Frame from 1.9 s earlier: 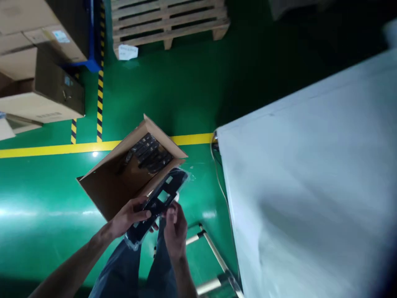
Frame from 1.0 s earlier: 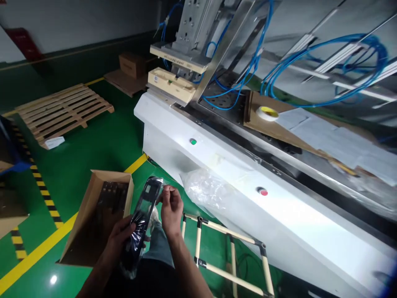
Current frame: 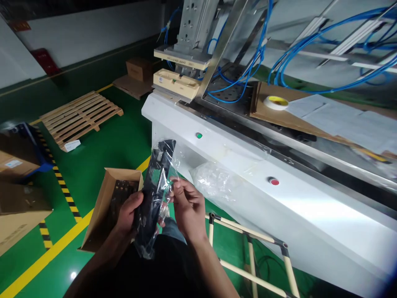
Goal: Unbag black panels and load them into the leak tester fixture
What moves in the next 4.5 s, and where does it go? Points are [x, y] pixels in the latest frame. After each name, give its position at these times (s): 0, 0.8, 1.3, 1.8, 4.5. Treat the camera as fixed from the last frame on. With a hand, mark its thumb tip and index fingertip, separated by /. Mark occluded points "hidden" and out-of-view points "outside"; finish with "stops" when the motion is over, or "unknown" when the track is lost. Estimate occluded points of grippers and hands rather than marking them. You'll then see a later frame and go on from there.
black plastic panel: [154, 195] [153, 186] [144, 178] [134, 171] [155, 185]
clear plastic bag: [158, 195] [155, 190] [147, 180] [138, 172] [162, 187]
left hand: [144, 191]/[158, 191] [153, 177]/[159, 182] [141, 171]/[150, 176] [143, 178]/[137, 170] [158, 179]/[160, 178]
right hand: [174, 180]/[167, 179] [177, 182]/[173, 173] [167, 187]/[158, 188] [160, 191]/[154, 188] [172, 181]/[164, 187]

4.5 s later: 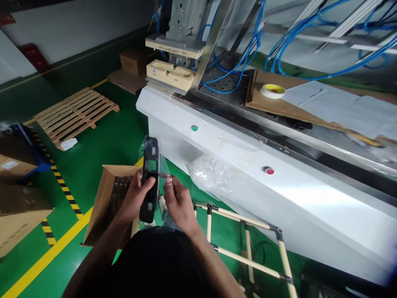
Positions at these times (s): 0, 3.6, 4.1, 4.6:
black plastic panel: [150, 180] hidden [182, 149] [179, 103]
clear plastic bag: [157, 180] [207, 183] hidden hidden
right hand: [166, 174]/[159, 180] [203, 169]/[206, 170] [221, 169]/[218, 167] [188, 107]/[190, 96]

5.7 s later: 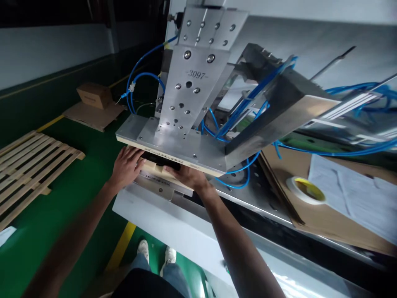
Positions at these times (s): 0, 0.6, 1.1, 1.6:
left hand: [144, 160]/[145, 152] [142, 163]/[142, 153] [149, 165]/[147, 152] [150, 167]/[146, 150]

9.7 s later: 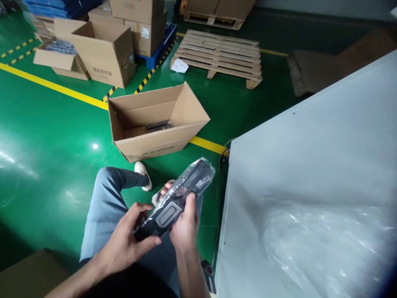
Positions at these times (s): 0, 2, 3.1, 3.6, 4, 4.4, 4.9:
black plastic panel: [175, 201] [172, 197] [165, 204] [157, 190] [155, 192] [154, 192] [153, 188]
clear plastic bag: [177, 199] [172, 197] [165, 206] [160, 189] [157, 193] stops
left hand: [157, 234]/[153, 210] [151, 232]/[148, 232] [156, 206]/[157, 195] [154, 208]/[146, 196] [152, 207]/[144, 197] [151, 206]/[144, 196] [149, 204]/[142, 195]
right hand: [192, 190]/[170, 184] [185, 185]/[174, 188] [178, 182]/[162, 178] [162, 192]/[170, 184] [160, 192]/[167, 182] [158, 194]/[166, 182] [171, 191]/[175, 186]

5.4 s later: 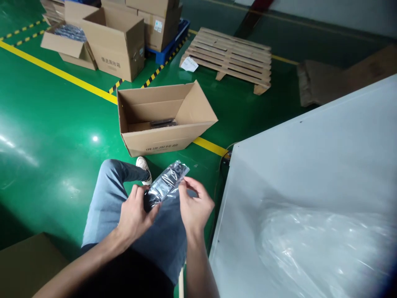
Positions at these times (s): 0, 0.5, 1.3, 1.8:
black plastic panel: [164, 185] [146, 194] [134, 170] [124, 160]
clear plastic bag: [167, 185] [159, 191] [140, 168] [131, 158]
left hand: [156, 200]/[150, 189] [151, 188]/[149, 191] [141, 173]/[132, 169] [133, 172]/[122, 163]
right hand: [184, 181]/[183, 177] [189, 178]/[188, 179] [155, 194]/[152, 190] [154, 193]/[152, 185]

